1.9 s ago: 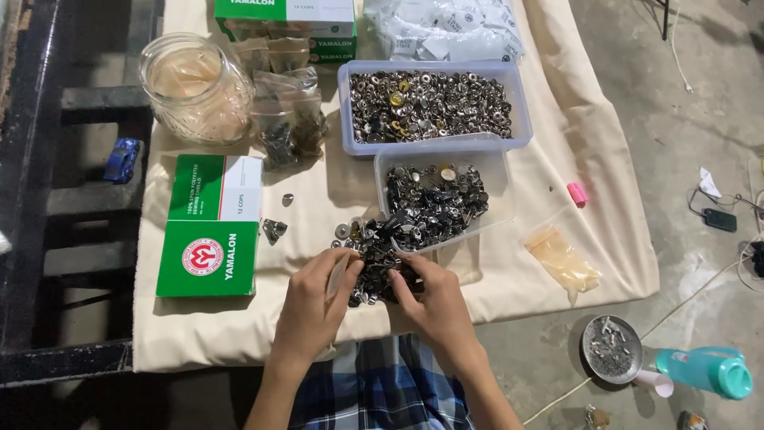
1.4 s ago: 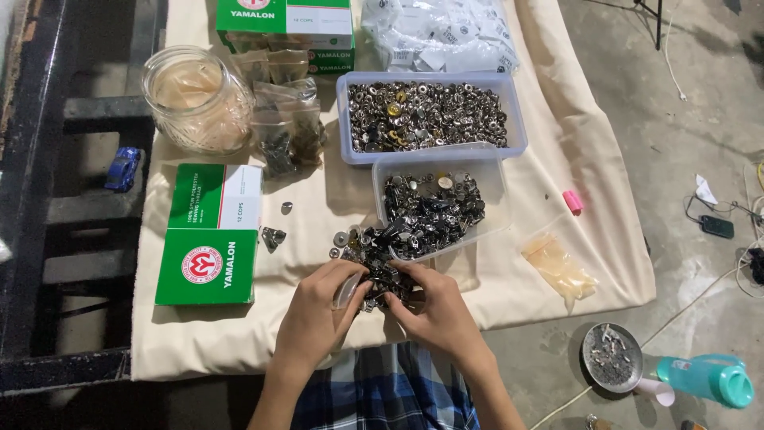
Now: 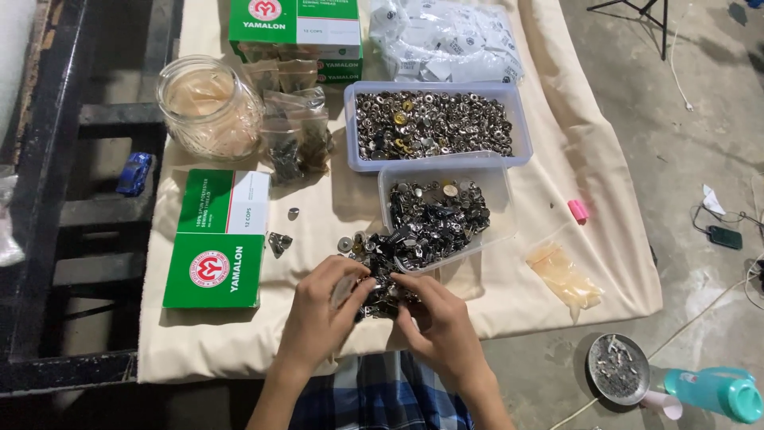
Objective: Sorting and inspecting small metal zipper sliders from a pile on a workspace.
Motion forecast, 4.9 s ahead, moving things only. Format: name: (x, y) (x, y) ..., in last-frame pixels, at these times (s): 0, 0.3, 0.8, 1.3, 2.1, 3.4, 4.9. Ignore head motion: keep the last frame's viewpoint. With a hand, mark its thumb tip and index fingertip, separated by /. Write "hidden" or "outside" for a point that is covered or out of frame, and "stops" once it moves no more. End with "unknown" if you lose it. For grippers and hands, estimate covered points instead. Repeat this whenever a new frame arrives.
small clear zip bag: (344, 290) (353, 297) (361, 275) (352, 288) (352, 287) (337, 299) (349, 292)
left hand: (375, 283)/(370, 275) (375, 293)/(374, 281) (382, 275)/(375, 245) (366, 286)/(378, 275) (375, 279)/(378, 267) (363, 296)/(339, 265) (373, 292)/(368, 263)
right hand: (402, 308)/(392, 276) (416, 310)/(393, 277) (398, 306)/(396, 279) (406, 299)/(399, 271) (402, 287)/(398, 260) (365, 306)/(391, 257) (392, 289)/(389, 264)

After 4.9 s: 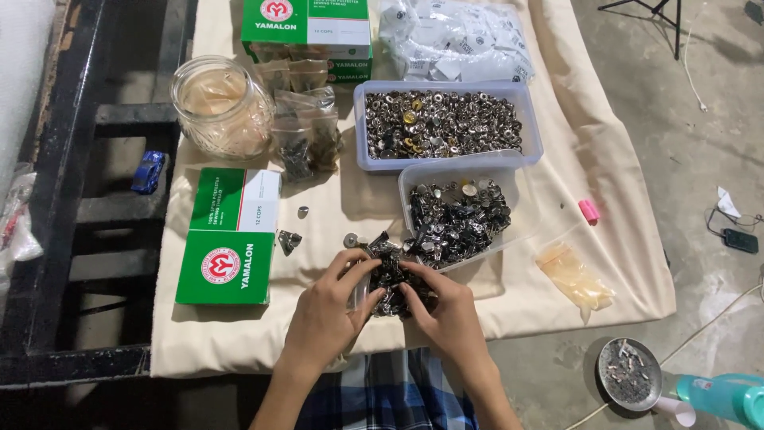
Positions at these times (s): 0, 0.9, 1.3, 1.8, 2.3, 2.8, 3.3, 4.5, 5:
small clear zip bag: (359, 290) (352, 290) (337, 295) (345, 291) (352, 289) (351, 296) (349, 288) (351, 296) (358, 294)
left hand: (384, 291)/(379, 262) (367, 281)/(369, 270) (365, 296)/(346, 276) (368, 286)/(358, 269) (376, 284)/(370, 268) (376, 293)/(349, 298) (378, 293)/(366, 275) (372, 289)/(371, 267) (383, 287)/(387, 265)
right hand: (403, 289)/(399, 264) (399, 292)/(399, 271) (376, 314)/(387, 268) (384, 289)/(391, 262) (406, 314)/(408, 279) (393, 293)/(400, 271) (389, 312)/(398, 263) (386, 282)/(394, 269) (400, 285)/(393, 277)

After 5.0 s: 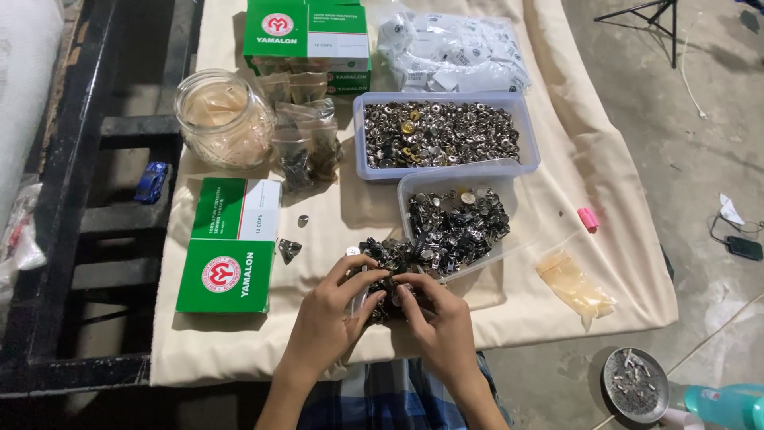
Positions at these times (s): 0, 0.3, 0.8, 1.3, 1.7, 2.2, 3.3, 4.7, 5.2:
small clear zip bag: (357, 301) (351, 298) (348, 296) (361, 304) (363, 306) (351, 292) (326, 285) (345, 294) (354, 290)
left hand: (382, 294)/(386, 272) (375, 288)/(374, 281) (377, 292)/(370, 270) (379, 299)/(381, 272) (391, 314)/(381, 278) (363, 275)/(359, 249) (339, 263)/(344, 262) (381, 295)/(371, 278) (374, 285)/(374, 274)
right hand: (399, 292)/(392, 284) (400, 294)/(395, 284) (403, 303)/(399, 286) (390, 312)/(387, 297) (373, 320)/(372, 309) (395, 313)/(387, 282) (352, 298)/(362, 250) (384, 297)/(401, 277) (389, 305)/(405, 272)

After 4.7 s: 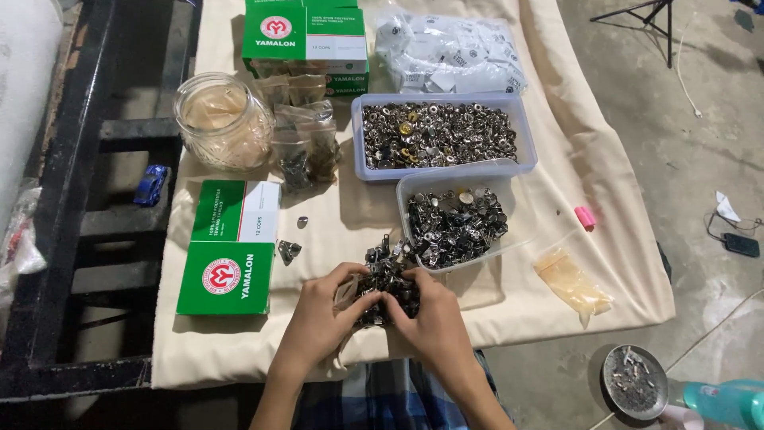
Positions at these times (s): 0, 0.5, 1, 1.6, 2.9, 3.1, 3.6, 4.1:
small clear zip bag: (346, 294) (355, 290) (363, 302) (366, 306) (350, 286) (343, 283) hidden hidden
left hand: (381, 295)/(371, 278) (375, 285)/(374, 274) (372, 284)/(378, 275) (391, 308)/(390, 288) (376, 282)/(374, 257) (364, 273)/(356, 254) (381, 282)/(388, 251) (377, 273)/(395, 240)
right hand: (385, 297)/(401, 277) (390, 304)/(406, 272) (391, 300)/(391, 283) (398, 312)/(394, 284) (406, 294)/(399, 271) (408, 294)/(400, 274) (408, 294)/(403, 269) (398, 296)/(399, 271)

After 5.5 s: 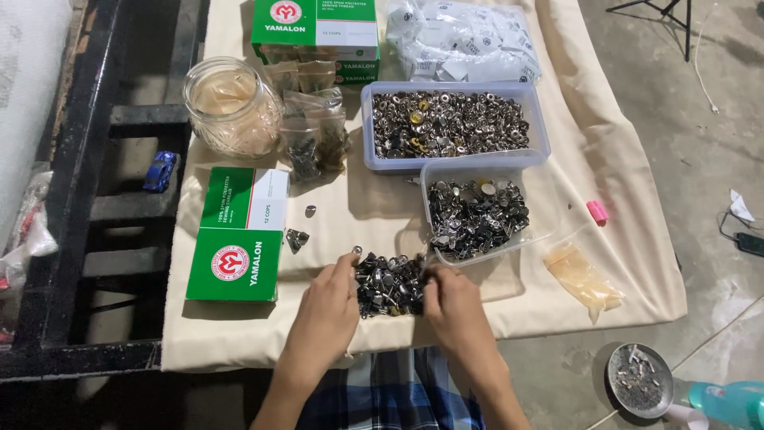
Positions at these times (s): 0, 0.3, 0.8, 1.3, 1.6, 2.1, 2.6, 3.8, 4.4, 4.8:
small clear zip bag: hidden hidden (346, 275) (342, 303) (336, 282) (341, 279) (342, 286) (343, 285) (346, 285) (360, 291)
pile of dark metal zipper sliders: (389, 284) (391, 279) (388, 279) (386, 280) (384, 277) (387, 271) (383, 274) (385, 273) (382, 269) (390, 264)
left hand: (350, 279)/(357, 256) (363, 269)/(379, 254) (372, 262)/(377, 251) (367, 262)/(377, 248) (336, 233)/(367, 241) (386, 309)/(379, 246) (391, 319)/(382, 253) (379, 290)/(376, 252) (388, 300)/(378, 260) (400, 305)/(377, 284)
right hand: (428, 283)/(417, 285) (377, 304)/(411, 265) (410, 285)/(414, 265) (392, 297)/(408, 265) (410, 277)/(412, 262) (386, 299)/(406, 262) (410, 271)/(408, 267) (388, 298)/(407, 261) (394, 292)/(392, 287) (405, 284)/(405, 274)

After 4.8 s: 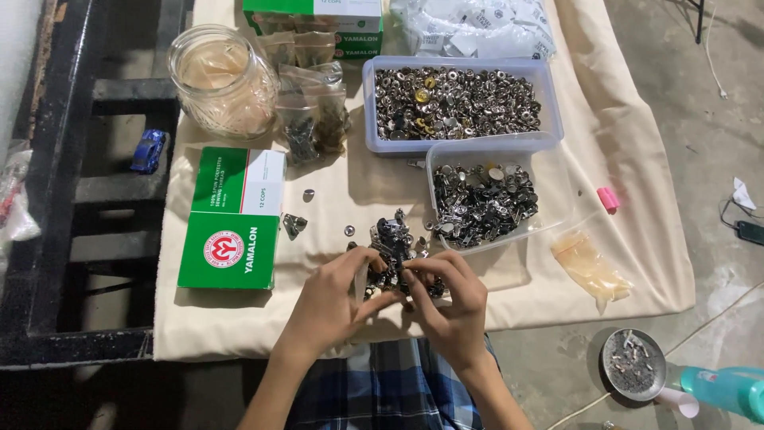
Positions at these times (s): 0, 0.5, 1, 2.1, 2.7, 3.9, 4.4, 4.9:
small clear zip bag: (361, 281) (359, 290) (336, 264) hidden (354, 278) (343, 273) (344, 269) (334, 272)
pile of dark metal zipper sliders: (393, 253) (387, 246) (386, 259) (394, 272) (384, 271) stops
left hand: (403, 296)/(379, 273) (398, 304)/(383, 285) (355, 249)/(355, 247) (327, 249)/(335, 259) (353, 248)/(376, 232) (383, 295)/(377, 224) (367, 276)/(377, 238) (347, 253)/(369, 249)
right hand: (408, 275)/(409, 264) (397, 288)/(393, 274) (417, 278)/(420, 244) (456, 279)/(455, 265) (401, 261)/(396, 257) (383, 308)/(403, 256) (393, 272)/(395, 253) (415, 258)/(395, 254)

